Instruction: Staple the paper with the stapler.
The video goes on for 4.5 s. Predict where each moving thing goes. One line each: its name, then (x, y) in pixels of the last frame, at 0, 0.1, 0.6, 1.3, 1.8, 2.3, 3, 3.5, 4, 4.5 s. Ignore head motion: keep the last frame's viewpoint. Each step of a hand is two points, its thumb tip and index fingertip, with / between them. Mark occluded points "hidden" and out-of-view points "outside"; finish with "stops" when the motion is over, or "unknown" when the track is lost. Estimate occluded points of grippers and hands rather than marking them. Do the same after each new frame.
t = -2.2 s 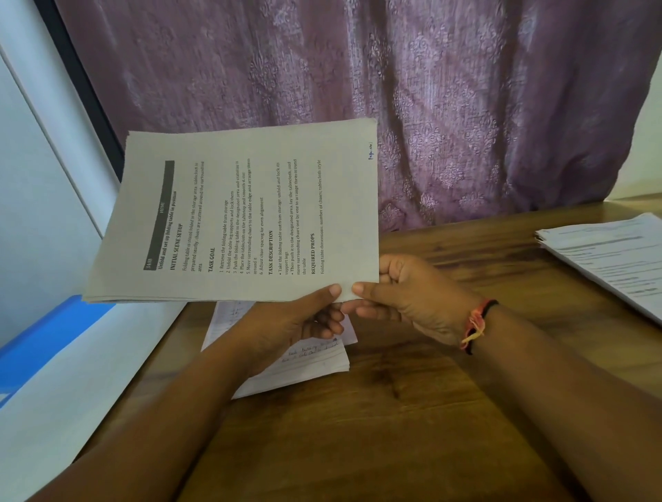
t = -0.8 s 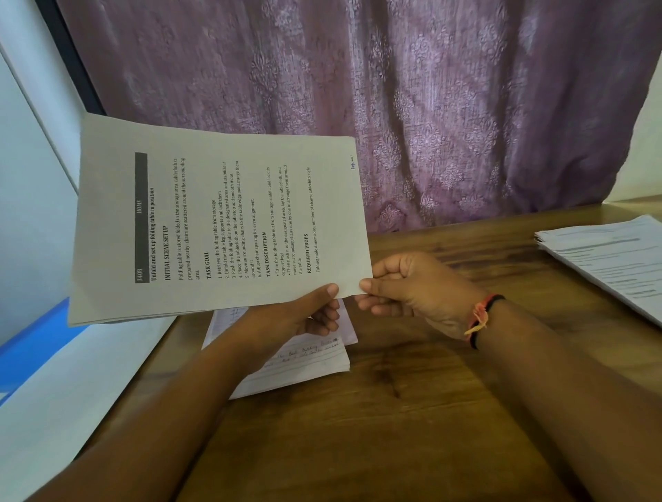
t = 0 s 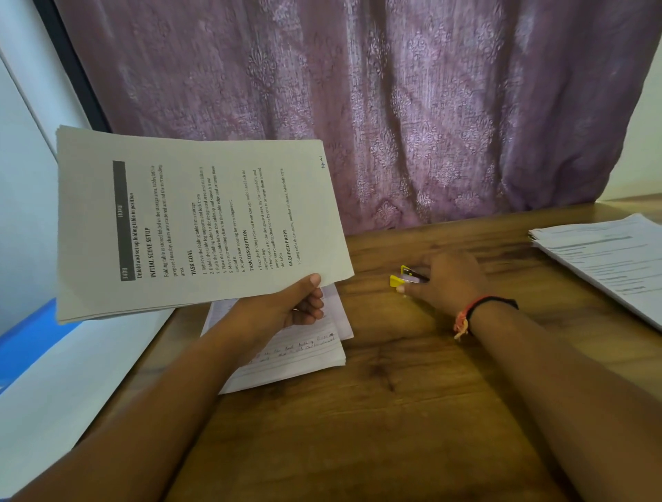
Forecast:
paper stack with dark header bar: (202, 223) (201, 223) (194, 226) (197, 224) (198, 222) (195, 224) (203, 222) (263, 222) (270, 267) (270, 341)
small yellow and metal stapler: (412, 277) (412, 277) (355, 284) (367, 281) (367, 286) (367, 285) (415, 274) (419, 276) (423, 278) (427, 280)
left hand: (319, 277)/(319, 284) (319, 278)/(319, 285) (313, 272)/(316, 281) (316, 273)/(319, 281) (316, 274)/(320, 283) (314, 273)/(319, 282) (314, 281)/(317, 286) (327, 316)/(327, 324) (236, 291)/(247, 252) (225, 311)/(225, 298)
right hand: (390, 285)/(415, 277) (393, 286)/(411, 279) (342, 299)/(341, 289) (358, 263)/(345, 276) (354, 267)/(344, 279) (352, 266)/(345, 281) (400, 283)/(417, 283) (384, 218)/(371, 223) (366, 263)/(354, 257) (338, 329)/(334, 323)

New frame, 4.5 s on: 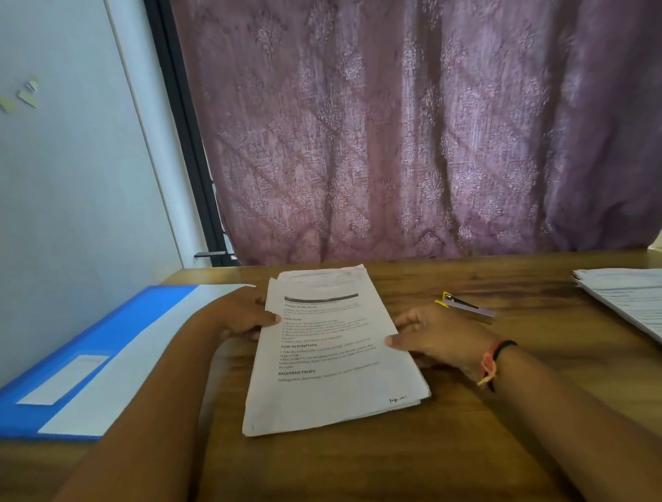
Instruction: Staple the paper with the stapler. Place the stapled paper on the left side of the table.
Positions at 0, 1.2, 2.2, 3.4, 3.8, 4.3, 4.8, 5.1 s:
half-printed paper stack with gray header: (639, 295) (639, 295) outside (519, 247) (355, 225) (340, 227) (336, 233) (329, 232)
left hand: (286, 315)/(285, 305) (451, 268)/(457, 259) (661, 325)/(644, 315) (451, 242)/(452, 232) (310, 232)/(309, 216) (300, 256)/(306, 241) (302, 271)/(304, 253) (301, 274)/(303, 253)
right hand: (385, 340)/(380, 336) (514, 275)/(519, 251) outside (548, 236)/(550, 254) (406, 233)/(400, 231) (391, 255)/(388, 244) (387, 276)/(383, 266) (384, 277)/(380, 267)

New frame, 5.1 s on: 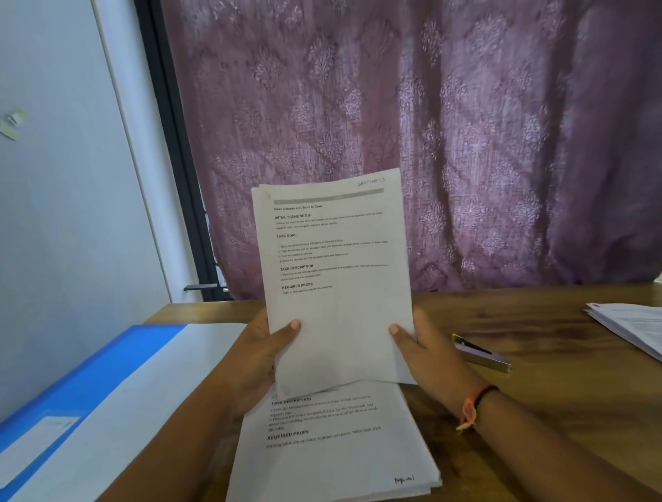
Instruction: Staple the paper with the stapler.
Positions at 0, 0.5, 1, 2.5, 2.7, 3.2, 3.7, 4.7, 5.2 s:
half-printed paper stack with gray header: (335, 282) (318, 264) (337, 296) (357, 294) (359, 304) (359, 302) (358, 290) (368, 257) (312, 285)
left hand: (301, 321)/(303, 296) (288, 304)/(285, 284) (321, 322)/(310, 289) (290, 324)/(290, 306) (291, 320)/(290, 305) (304, 347)/(295, 331) (285, 325)/(284, 299) (283, 294)/(315, 301) (354, 344)/(354, 352)
right hand: (392, 322)/(387, 312) (411, 293)/(393, 294) (381, 332)/(373, 310) (429, 302)/(427, 285) (430, 303)/(426, 290) (424, 327)/(414, 314) (429, 312)/(419, 295) (430, 297)/(423, 282) (380, 321)/(365, 306)

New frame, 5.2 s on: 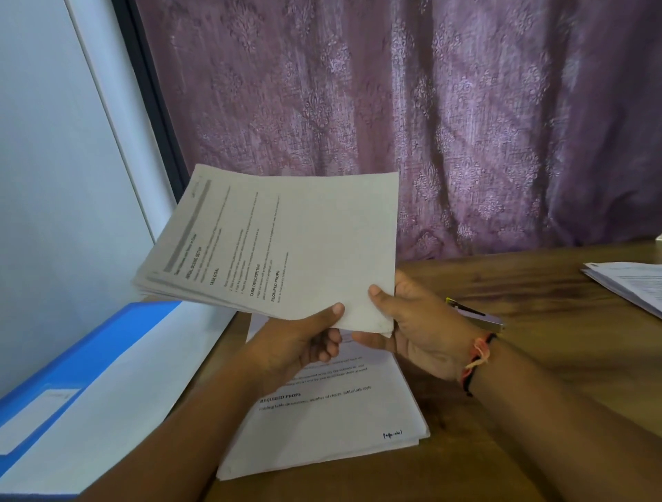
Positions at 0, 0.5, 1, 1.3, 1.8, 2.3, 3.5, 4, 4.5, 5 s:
half-printed paper stack with gray header: (290, 246) (283, 245) (280, 250) (273, 255) (260, 251) (259, 251) (233, 258) (232, 260) (227, 259) (236, 256)
small yellow and metal stapler: (475, 313) (475, 313) (475, 313) (475, 313) (475, 313) (475, 313) (449, 306) (371, 329) (370, 320) (382, 317)
left hand: (342, 309)/(343, 317) (340, 307)/(342, 316) (343, 303)/(348, 321) (352, 311)/(351, 341) (350, 307)/(348, 338) (351, 306)/(351, 337) (338, 301)/(335, 330) (338, 295)/(339, 325) (336, 293)/(337, 325) (337, 300)/(336, 330)
right hand: (368, 284)/(354, 271) (369, 291)/(352, 286) (364, 299)/(351, 294) (361, 302)/(348, 296) (370, 309)/(363, 310) (361, 307)/(359, 319) (431, 314)/(451, 313) (348, 331)/(348, 324) (357, 294)/(345, 304) (368, 289)/(354, 304)

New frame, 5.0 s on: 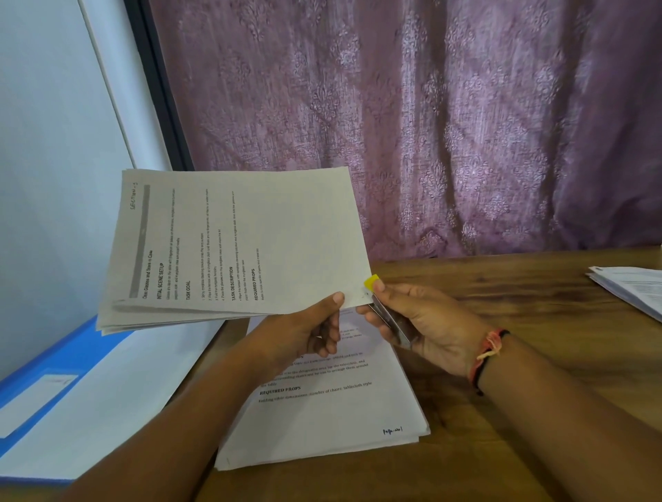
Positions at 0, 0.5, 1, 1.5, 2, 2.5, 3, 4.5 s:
half-printed paper stack with gray header: (240, 246) (243, 247) (238, 245) (240, 247) (253, 248) (306, 252) (305, 272) (320, 384)
small yellow and metal stapler: (388, 313) (391, 317) (388, 314) (401, 310) (437, 309) (429, 311) stops
left hand: (341, 295)/(339, 325) (344, 295)/(340, 325) (340, 294)/(336, 324) (337, 294)/(334, 323) (345, 303)/(340, 331) (364, 339)/(349, 362) (279, 296)/(282, 263) (256, 340)/(244, 346)
right hand: (373, 284)/(357, 300) (373, 287)/(362, 302) (369, 286)/(357, 304) (379, 282)/(376, 307) (419, 316)/(441, 313) (420, 237)/(398, 240) (406, 285)/(391, 275) (378, 344)/(393, 354)

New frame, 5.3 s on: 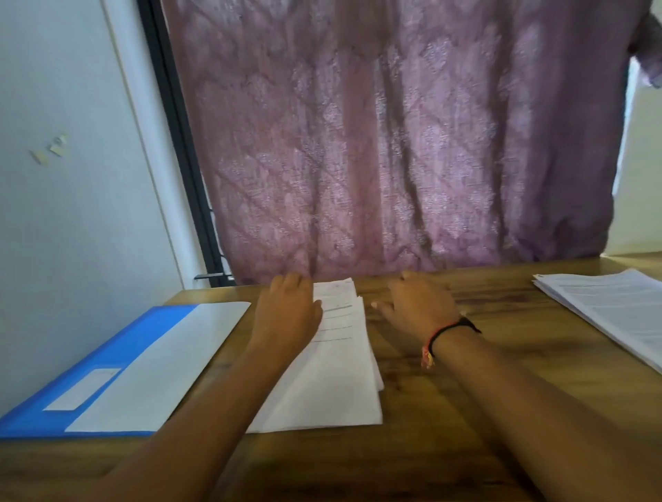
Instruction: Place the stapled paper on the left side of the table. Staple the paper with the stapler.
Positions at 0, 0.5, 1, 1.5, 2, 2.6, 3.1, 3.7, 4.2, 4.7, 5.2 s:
densely printed paper stack: (621, 305) (621, 305) (657, 319) (642, 324) (629, 335) (544, 286) (365, 235) (340, 258) (338, 256) (322, 252) (356, 269)
left hand: (320, 294)/(309, 276) (572, 315)/(548, 308) (628, 324)/(604, 316) (602, 325)/(590, 317) (576, 329)/(575, 320) (493, 297)/(501, 280) (329, 251)/(331, 231) (318, 281)/(315, 267) (313, 278)/(312, 264) (322, 276)/(314, 259) (282, 284)/(287, 278)
right hand: (374, 299)/(392, 295) (621, 300)/(629, 296) outside outside outside (581, 283)/(578, 287) (405, 247)/(404, 235) (381, 274)/(377, 258) (382, 270)/(374, 257) (355, 290)/(350, 274) (413, 276)/(402, 264)

